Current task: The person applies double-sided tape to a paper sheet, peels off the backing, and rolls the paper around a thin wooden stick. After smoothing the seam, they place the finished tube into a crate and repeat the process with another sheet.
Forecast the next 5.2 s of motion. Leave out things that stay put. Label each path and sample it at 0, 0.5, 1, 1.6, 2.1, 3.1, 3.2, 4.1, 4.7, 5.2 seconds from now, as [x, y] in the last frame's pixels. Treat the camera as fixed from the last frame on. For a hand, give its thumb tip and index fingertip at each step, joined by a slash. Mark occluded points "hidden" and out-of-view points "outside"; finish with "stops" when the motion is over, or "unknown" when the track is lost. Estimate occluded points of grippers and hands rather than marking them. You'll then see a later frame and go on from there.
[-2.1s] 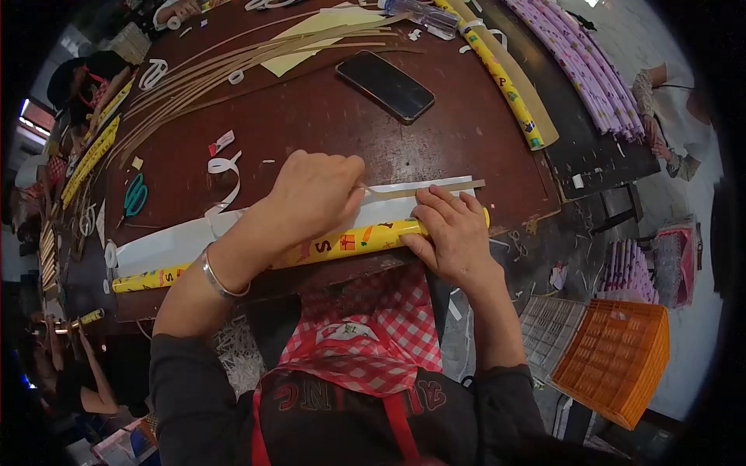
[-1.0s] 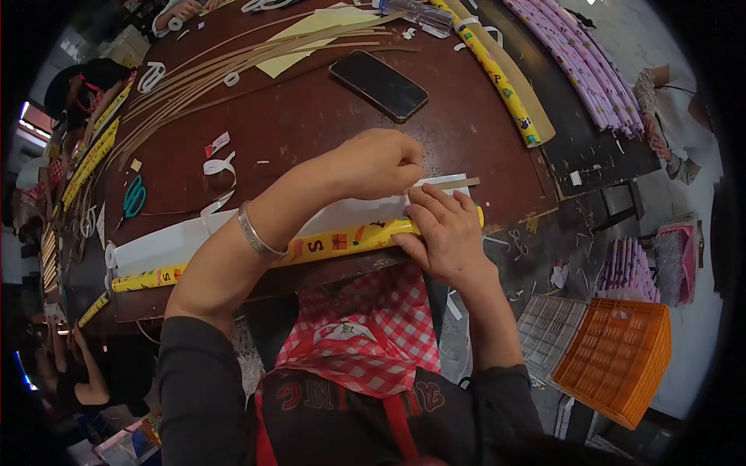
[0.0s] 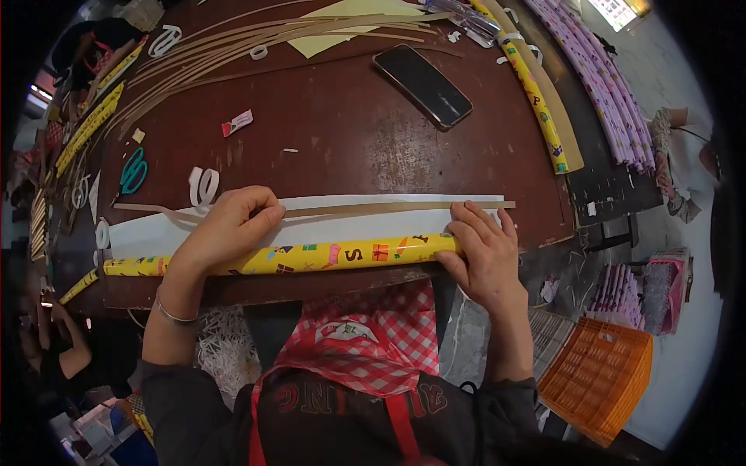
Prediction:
yellow patterned wrapping paper roll: [305, 255] [299, 260] [290, 265] [287, 262] [285, 260] [233, 261] stops
long thin brown strip: [309, 211] [299, 211] [287, 210] [284, 211] [275, 211] [233, 220] [233, 217] [221, 216] [220, 217] [226, 218]
curly white tape backing strip: [205, 186] [205, 186] [205, 186] [205, 186] [205, 186] [193, 178] [194, 177] [130, 216] [104, 230] [104, 230]
left hand: [279, 211]/[270, 220] [263, 209]/[253, 218] [260, 210]/[248, 216] [261, 211]/[250, 213] [259, 209]/[251, 212] [227, 219]/[225, 201] [228, 212]/[226, 201] [116, 218]/[113, 228] [120, 204]/[113, 199] [216, 226]/[211, 214]

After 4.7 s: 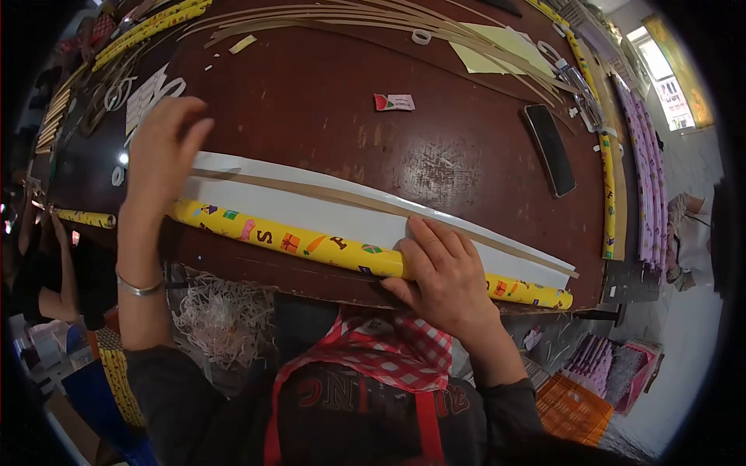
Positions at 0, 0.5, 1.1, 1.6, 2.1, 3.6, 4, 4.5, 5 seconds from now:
yellow patterned wrapping paper roll: [352, 254] [357, 254] [355, 253] [350, 253] [349, 253] [385, 261] [385, 263] [377, 259] [366, 257]
long thin brown strip: [359, 200] [366, 204] [363, 200] [358, 198] [357, 198] [388, 210] [388, 210] [382, 207] [372, 204]
curly white tape backing strip: [204, 156] [204, 156] [204, 156] [204, 156] [204, 156] [204, 156] [204, 156] [207, 155] [197, 135]
left hand: [204, 127]/[194, 116] [349, 208]/[346, 192] [272, 172]/[265, 170] [248, 164]/[240, 162] [249, 163]/[239, 162] [366, 281]/[370, 249] [354, 277]/[359, 234] [306, 188]/[294, 180] [259, 177]/[247, 181]
right hand: [389, 282]/[407, 244] [390, 281]/[411, 244] [391, 283]/[409, 244] [389, 282]/[407, 242] [389, 283]/[407, 242] [390, 277]/[402, 252] [371, 278]/[388, 251] [371, 276]/[388, 239] [373, 276]/[390, 241]

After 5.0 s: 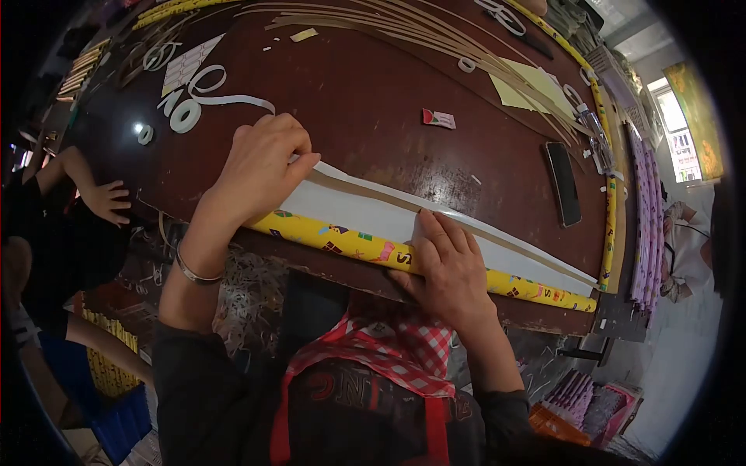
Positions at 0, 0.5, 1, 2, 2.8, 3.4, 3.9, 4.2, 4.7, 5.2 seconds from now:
curly white tape backing strip: [259, 104] [243, 100] [270, 123] [270, 123] [270, 123] [267, 119] [265, 113] [263, 101] [223, 99] [189, 98]
left hand: [312, 159]/[298, 160] [282, 139]/[272, 137] [323, 187]/[320, 173] [299, 174]/[283, 176] [279, 166]/[263, 166] [353, 172]/[333, 166] [319, 156]/[301, 161] [303, 148]/[287, 154] [246, 129]/[235, 135] [190, 103]/[197, 111]

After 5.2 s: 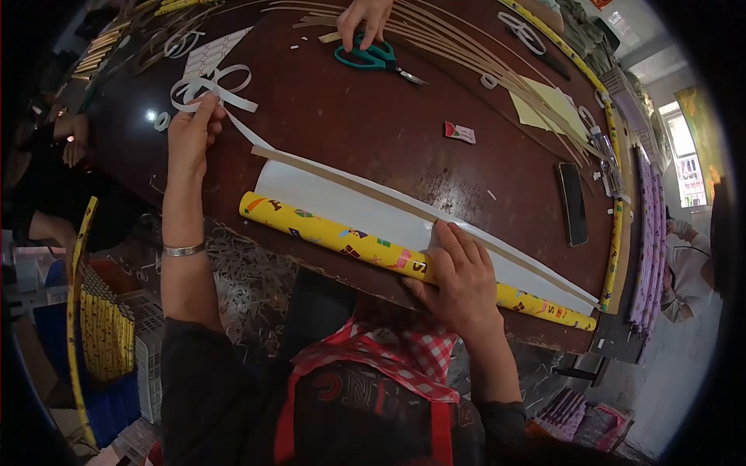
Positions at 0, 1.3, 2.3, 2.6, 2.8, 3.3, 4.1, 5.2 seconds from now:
yellow patterned wrapping paper roll: [410, 260] [413, 262] [417, 261] [419, 262] [425, 263] [439, 269] [455, 277] [437, 268]
long thin brown strip: [425, 216] [428, 217] [433, 219] [436, 220] [442, 222] [460, 232] [476, 239] [457, 230]
curly white tape backing strip: [212, 89] [281, 78] stops
left hand: [213, 94]/[219, 102] [320, 186]/[310, 182] [294, 172]/[288, 159] [301, 173]/[292, 172] [312, 183]/[303, 181] [321, 195]/[309, 191] [337, 188]/[324, 184] [393, 199]/[383, 202]

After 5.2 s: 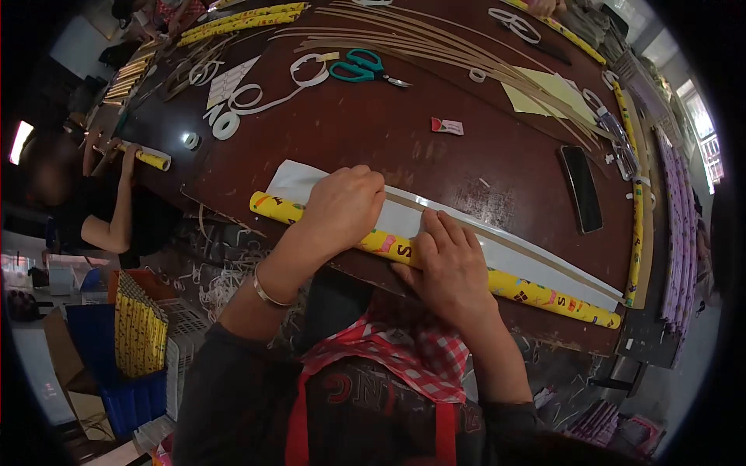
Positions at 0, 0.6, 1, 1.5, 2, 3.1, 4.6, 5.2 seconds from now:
left hand: [378, 191]/[371, 195] [426, 208]/[419, 207] [406, 212]/[403, 214] [355, 170]/[358, 174] [274, 161]/[272, 164] [277, 160]/[274, 166] stops

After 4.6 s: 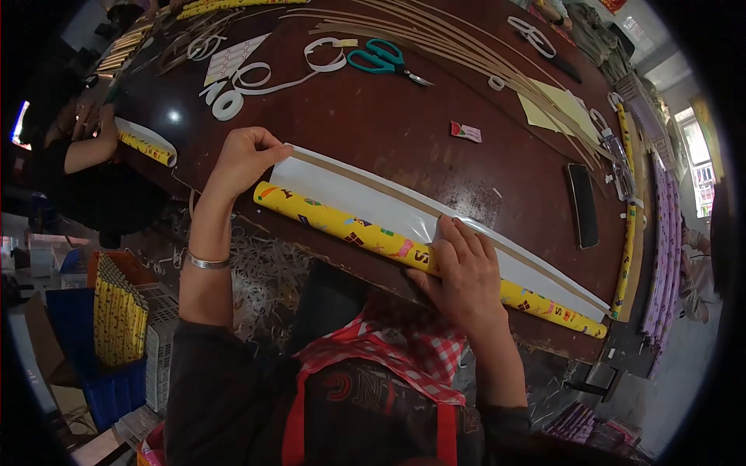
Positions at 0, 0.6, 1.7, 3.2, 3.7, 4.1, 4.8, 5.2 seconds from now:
yellow patterned wrapping paper roll: [429, 257] [428, 257] [428, 258] [451, 267] [478, 276] [478, 280] [465, 281] [465, 280]
long thin brown strip: [445, 219] [443, 220] [444, 220] [481, 235] [528, 267] stops
left hand: [288, 149]/[280, 154] [289, 151]/[280, 154] [287, 148]/[274, 144] [303, 231]/[304, 166] [377, 264]/[396, 217] [351, 247]/[356, 218] [307, 239]/[311, 209] [304, 237]/[310, 207]
right hand: [417, 272]/[440, 249] [417, 271]/[441, 246] [417, 273]/[440, 248] [418, 270]/[443, 246] [414, 273]/[438, 250] [454, 291]/[479, 267] [528, 318]/[556, 294] [555, 330]/[584, 306]

